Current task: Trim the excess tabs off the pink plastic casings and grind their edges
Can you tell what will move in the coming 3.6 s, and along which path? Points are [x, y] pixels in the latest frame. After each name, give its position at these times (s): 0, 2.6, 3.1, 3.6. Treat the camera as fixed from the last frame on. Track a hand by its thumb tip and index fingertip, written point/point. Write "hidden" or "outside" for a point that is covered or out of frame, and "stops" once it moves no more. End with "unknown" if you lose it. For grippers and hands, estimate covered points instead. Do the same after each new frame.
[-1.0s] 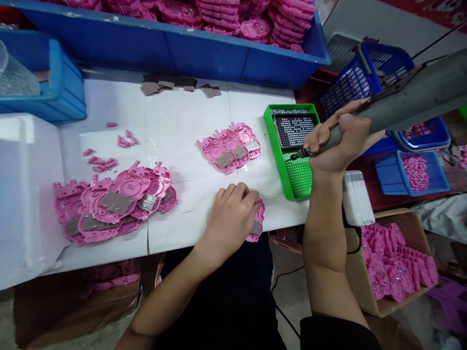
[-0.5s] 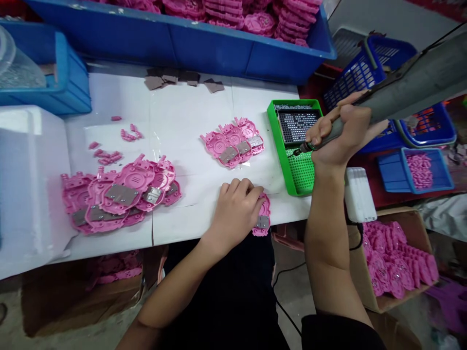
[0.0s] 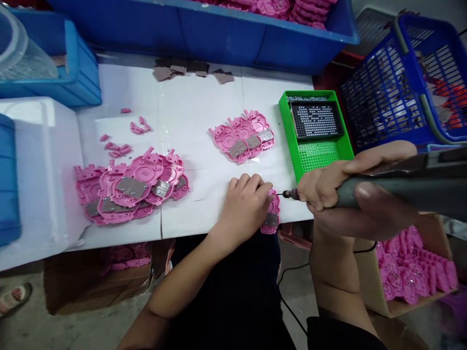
grey electric rotary tool: hidden [420, 94] [404, 96] [410, 201]
pink casing with metal plate: [139, 180] [139, 180] [133, 179] [269, 199]
left hand: [269, 194]/[269, 191] [172, 248]/[175, 237] [157, 193]/[139, 175] [270, 210]/[276, 188]

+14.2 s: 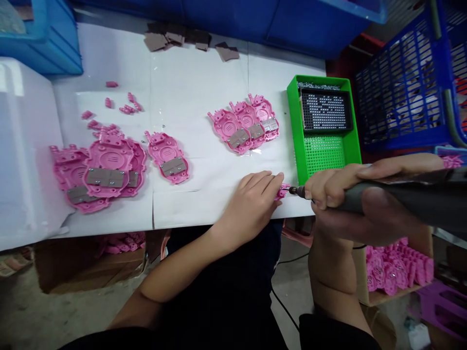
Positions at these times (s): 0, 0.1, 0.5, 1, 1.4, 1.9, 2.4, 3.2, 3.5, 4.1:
grey electric rotary tool: hidden [387, 194] [422, 194] outside [451, 82] outside [449, 220] [432, 207] outside outside
pink casing with metal plate: [277, 192] [277, 191] [280, 194] [274, 191] [271, 190] [273, 192] [271, 191] [269, 189] [258, 214] [138, 253]
left hand: [278, 199]/[285, 177] [278, 198]/[285, 177] [283, 200]/[287, 183] [282, 202]/[288, 190] [277, 197]/[281, 188] [278, 198]/[282, 188] [278, 196]/[279, 191] [277, 195]/[275, 192] [267, 215]/[268, 208] [154, 246]/[151, 249]

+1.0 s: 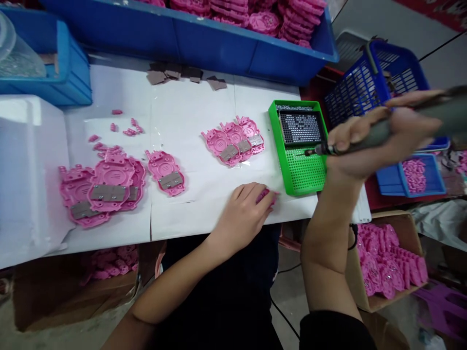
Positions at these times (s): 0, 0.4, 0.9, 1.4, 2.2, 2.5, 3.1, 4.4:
grey electric rotary tool: [390, 128] [377, 109] [386, 107] [377, 206] [364, 197] [405, 180] [413, 93] [369, 203]
pink casing with metal plate: [263, 197] [260, 197] [262, 198] [260, 198] [259, 196] [250, 219] [131, 269] hidden
pink casing with metal plate: [166, 173] [166, 173] [166, 173] [166, 173] [166, 173] [166, 173] [166, 173] [262, 200]
left hand: [271, 207]/[275, 195] [266, 203]/[269, 194] [267, 203]/[270, 195] [267, 202]/[267, 197] [266, 201]/[265, 198] [257, 220]/[259, 213] [149, 261]/[145, 265] [264, 206]/[269, 187]
right hand: [414, 107]/[388, 117] [357, 106]/[352, 104] [347, 94]/[345, 109] [379, 192]/[375, 167] [293, 195]/[303, 183] [407, 163]/[406, 152] [353, 98]/[345, 107] [338, 200]/[350, 182]

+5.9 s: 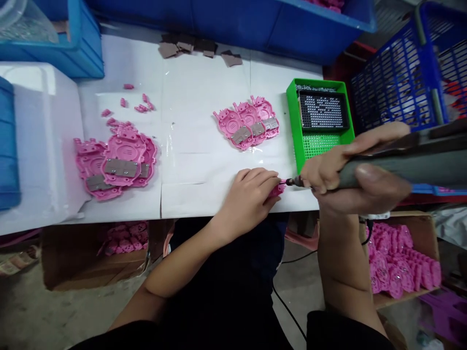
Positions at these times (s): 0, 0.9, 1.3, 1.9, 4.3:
grey electric rotary tool: [379, 170] [421, 75] [417, 78] [374, 185] outside
left hand: [279, 195]/[282, 182] [277, 192]/[281, 185] [276, 192]/[280, 185] [275, 190]/[277, 185] [147, 159]/[118, 140]
right hand: [349, 166]/[357, 160] [389, 70]/[395, 70] [383, 71]/[388, 70] [368, 182]/[377, 170] [429, 75]/[382, 65]

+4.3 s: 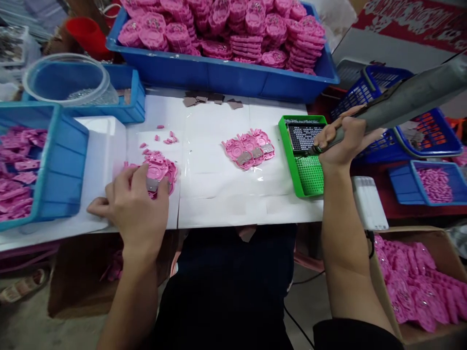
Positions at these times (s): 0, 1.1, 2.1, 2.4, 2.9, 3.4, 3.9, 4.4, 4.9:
grey electric rotary tool: [387, 110] [341, 185] [362, 133] [367, 121] [361, 120] [340, 191] [333, 187] [327, 187] [323, 188]
pink casing with metal plate: [155, 173] [273, 199] [274, 200] [271, 197] stops
left hand: [168, 179]/[148, 166] [280, 203]/[280, 198] [280, 203]/[279, 197] [278, 203]/[279, 196] [276, 203]/[279, 197] [275, 201]/[274, 197] stops
right hand: [346, 123]/[328, 114] [329, 177]/[332, 168] unknown

